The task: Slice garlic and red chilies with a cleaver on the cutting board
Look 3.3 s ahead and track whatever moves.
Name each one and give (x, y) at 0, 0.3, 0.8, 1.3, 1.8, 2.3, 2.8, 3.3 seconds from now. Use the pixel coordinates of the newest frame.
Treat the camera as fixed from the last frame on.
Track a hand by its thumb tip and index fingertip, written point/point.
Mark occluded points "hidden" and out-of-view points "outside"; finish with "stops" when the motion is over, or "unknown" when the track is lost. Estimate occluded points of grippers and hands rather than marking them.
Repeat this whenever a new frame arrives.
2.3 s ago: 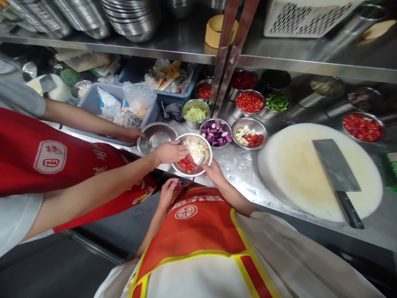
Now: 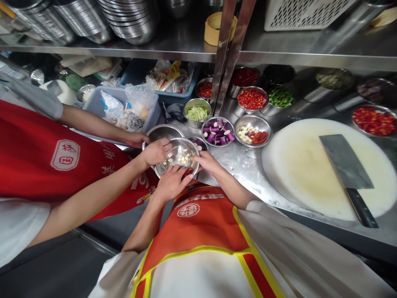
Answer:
left hand: (186, 168)/(187, 163) (193, 178)/(191, 171) (182, 152)/(187, 154) (162, 147)/(180, 152) (164, 155)/(176, 160) (194, 183)/(192, 172) (200, 185)/(195, 171) (201, 183)/(197, 173)

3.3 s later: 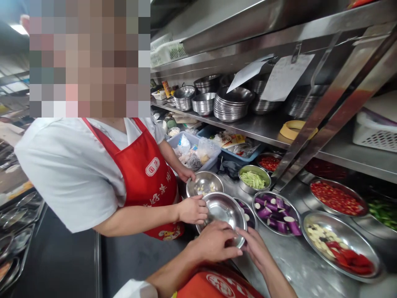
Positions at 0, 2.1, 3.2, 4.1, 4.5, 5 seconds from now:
steel bowl with red chilies: (221, 220) (293, 264) stops
steel bowl with red chilies: (340, 246) (337, 240) (233, 236) (267, 245) outside outside
pile of garlic pieces: (322, 238) (322, 238) (226, 250) (247, 253) (283, 275) outside
right hand: (235, 226)/(234, 227) (339, 257)/(345, 257) (243, 255)/(240, 256) (272, 281)/(267, 277) outside outside

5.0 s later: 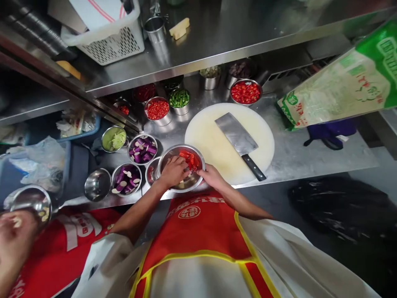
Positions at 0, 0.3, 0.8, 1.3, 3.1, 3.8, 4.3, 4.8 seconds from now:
steel bowl with red chilies: (181, 168) (192, 153) (214, 131) (218, 123) (232, 113) (228, 126) (223, 135) (256, 132)
pile of garlic pieces: (184, 176) (190, 164) (212, 144) hidden (210, 146) stops
left hand: (189, 172)/(188, 169) (198, 157)/(196, 153) (214, 140)/(211, 142) (221, 139)/(219, 140) (216, 137)/(215, 142) (184, 155)/(181, 156) (113, 196)/(116, 195) (184, 181)/(183, 180)
right hand: (197, 172)/(193, 171) (209, 157)/(207, 157) (232, 135)/(230, 138) (237, 127)/(234, 130) (249, 123)/(244, 124) (238, 137)/(239, 137) (235, 147)/(238, 146) (263, 149)/(269, 151)

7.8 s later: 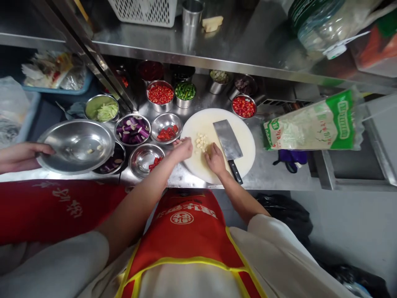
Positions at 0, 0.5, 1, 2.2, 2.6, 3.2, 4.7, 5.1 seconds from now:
left hand: (179, 142)/(176, 139) (203, 147)/(213, 151) (200, 175)/(199, 179) (194, 157)/(196, 159) (193, 163)/(193, 168) unknown
right hand: (207, 152)/(210, 145) (207, 136)/(204, 135) (205, 141)/(202, 140) (208, 150)/(204, 147) (204, 148)/(201, 149) (200, 150)/(199, 147) (213, 147)/(209, 147) (209, 141)/(206, 141)

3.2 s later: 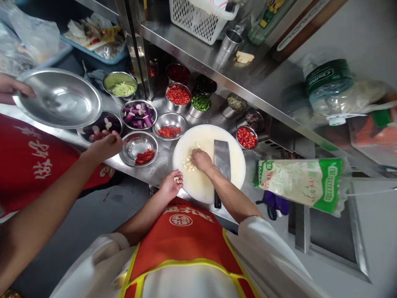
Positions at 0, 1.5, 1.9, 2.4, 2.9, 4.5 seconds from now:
right hand: (193, 158)/(192, 156) (206, 161)/(202, 159) (204, 154)/(202, 153) (207, 157)/(204, 156) (207, 158)/(204, 156) (194, 160)/(190, 160)

